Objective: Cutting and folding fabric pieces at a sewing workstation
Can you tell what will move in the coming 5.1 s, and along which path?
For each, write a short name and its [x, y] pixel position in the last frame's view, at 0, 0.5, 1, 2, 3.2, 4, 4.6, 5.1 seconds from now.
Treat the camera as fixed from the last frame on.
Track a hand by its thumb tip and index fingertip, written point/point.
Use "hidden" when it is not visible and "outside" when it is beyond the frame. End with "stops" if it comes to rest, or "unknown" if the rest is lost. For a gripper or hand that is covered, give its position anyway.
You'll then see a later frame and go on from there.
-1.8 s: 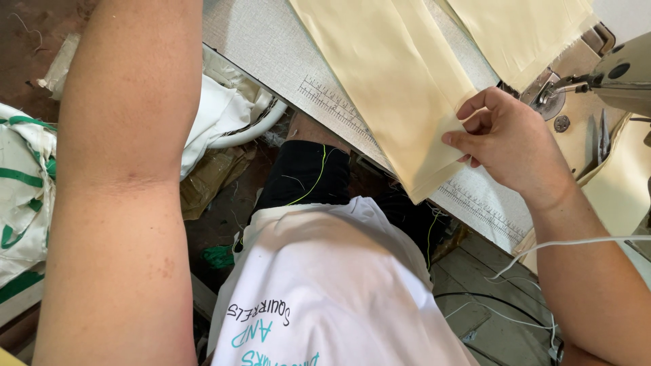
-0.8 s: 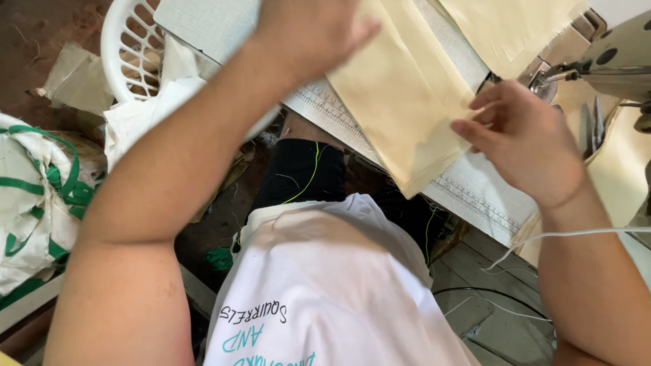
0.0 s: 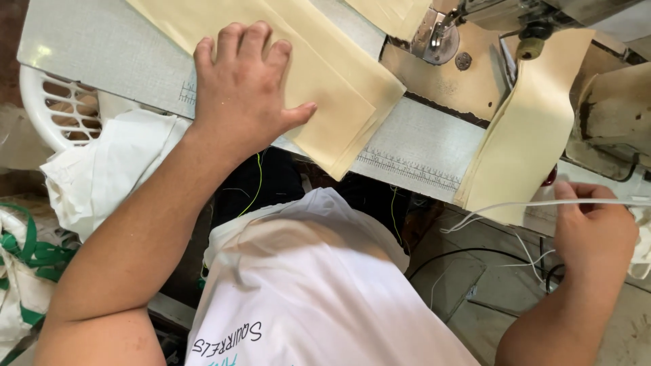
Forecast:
red-handled scissors: [550, 176] [550, 176] [565, 176] [558, 234] [420, 176] [434, 177] [420, 158] [404, 154]
long pale yellow fabric piece: [295, 61] [295, 61] [295, 61] [270, 65] [268, 67] [263, 67] [258, 61] [255, 62]
left hand: [313, 109]/[280, 49] [316, 110]/[281, 49] [314, 110]/[280, 51] [305, 126]/[276, 61] [305, 133]/[272, 64] stops
right hand: [562, 187]/[567, 194] [568, 191]/[581, 180] [574, 221]/[587, 191] [581, 276]/[587, 277] [427, 219]/[447, 213] [463, 221]/[456, 206] [448, 190]/[458, 198] [411, 191]/[439, 192]

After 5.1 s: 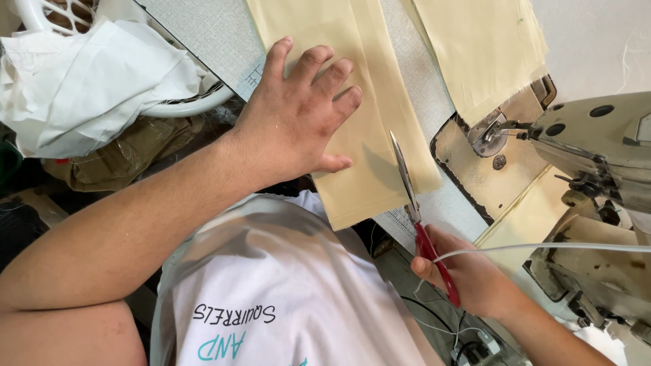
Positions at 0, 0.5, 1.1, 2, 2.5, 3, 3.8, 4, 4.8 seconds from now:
red-handled scissors: [417, 220] [416, 218] [411, 204] [459, 231] [451, 233] [488, 228] [432, 219] [424, 215] [400, 178]
long pale yellow fabric piece: [331, 76] [329, 72] [328, 71] [323, 70] [322, 65] [323, 62] [320, 61] [319, 58] [316, 53]
right hand: [413, 258]/[432, 266] [412, 261]/[430, 265] [402, 247]/[419, 254] [473, 280]/[487, 272] [461, 279]/[473, 277] [502, 261]/[486, 258] [447, 259]/[456, 273] [438, 253]/[445, 271] [386, 217]/[407, 232]

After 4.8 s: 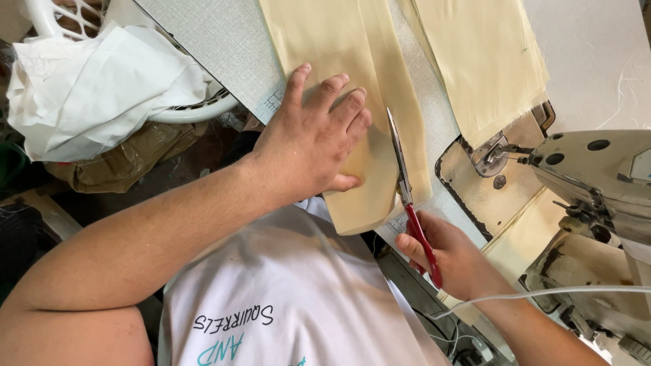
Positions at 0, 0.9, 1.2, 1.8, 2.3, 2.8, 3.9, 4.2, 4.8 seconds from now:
red-handled scissors: [408, 198] [406, 181] [404, 181] [403, 182] [400, 160] [400, 162] [389, 106] [386, 107] [380, 82]
long pale yellow fabric piece: [334, 81] [330, 78] [331, 77] [333, 78] [332, 71] [329, 71] [325, 65] [324, 64] [321, 57]
left hand: [361, 186]/[363, 110] [360, 186]/[365, 105] [362, 173]/[361, 110] [350, 134]/[349, 44] [350, 134]/[342, 35] [346, 132]/[341, 34] [348, 133]/[338, 30] [348, 132]/[339, 29] [347, 126]/[344, 19]
right hand: [395, 235]/[413, 249] [396, 221]/[404, 230] [394, 221]/[407, 229] [393, 221]/[410, 230] [396, 203]/[400, 213] [395, 205]/[402, 214] [384, 149]/[392, 168] [380, 150]/[395, 167] [371, 126]/[383, 147]

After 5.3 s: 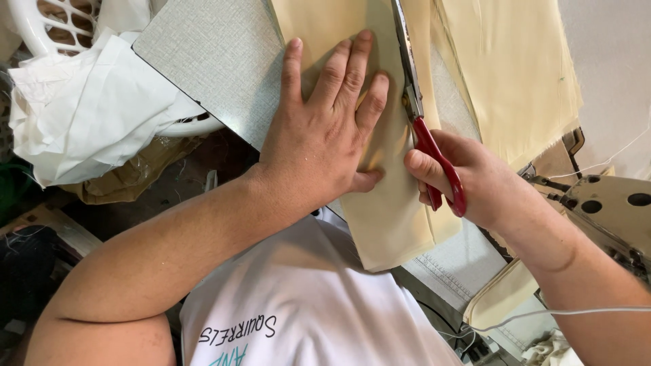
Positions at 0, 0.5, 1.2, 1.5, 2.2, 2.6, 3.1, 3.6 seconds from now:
red-handled scissors: [416, 110] [412, 92] [405, 75] [401, 74] [474, 269] outside [544, 279] [560, 301]
long pale yellow fabric piece: [356, 107] [355, 107] [350, 103] [351, 103] [338, 148] [364, 167] [362, 173] [379, 193]
narrow yellow fabric strip: [429, 105] [429, 105] [429, 105] [429, 105] [427, 233] outside [400, 311] hidden
left hand: [384, 173]/[379, 72] [382, 176]/[380, 71] [381, 173]/[377, 71] [379, 174]/[375, 72] [354, 155]/[323, 38] [392, 193]/[356, 111] [328, 120]/[338, 76] [325, 147]/[400, 89]
right hand: [406, 155]/[416, 174] [405, 139]/[415, 163] [392, 123]/[405, 151] [388, 121]/[413, 146] [452, 301]/[458, 300] outside [516, 299]/[528, 299] [423, 246]/[440, 235]

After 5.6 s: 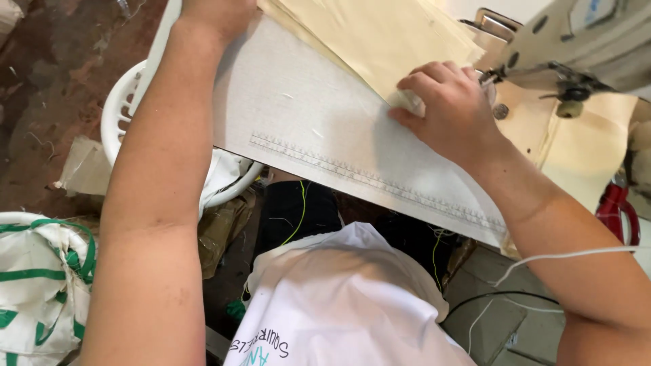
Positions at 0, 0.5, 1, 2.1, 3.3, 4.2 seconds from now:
wide pale yellow fabric piece: [376, 36] [367, 27] [364, 20] [290, 102] [306, 114] [308, 116]
right hand: [395, 112]/[404, 97] [416, 81]/[412, 78] [436, 49]/[436, 59] [349, 183]/[354, 172] [213, 94]/[212, 92] [215, 80]/[214, 88]

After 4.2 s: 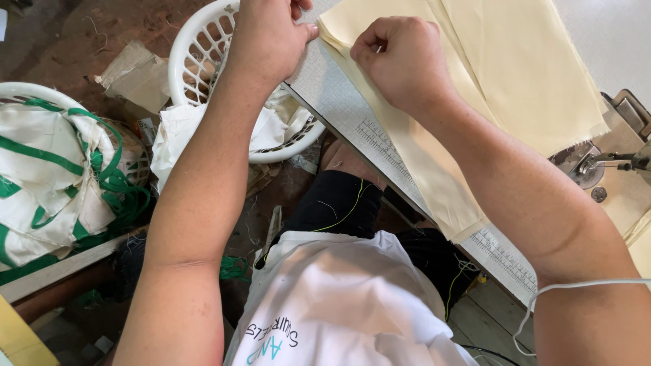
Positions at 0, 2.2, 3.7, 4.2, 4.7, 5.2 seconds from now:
right hand: [363, 50]/[356, 57] [474, 219]/[477, 219] [520, 175]/[535, 173] [521, 178]/[529, 180] [529, 174]/[536, 175] [531, 172]/[536, 174]

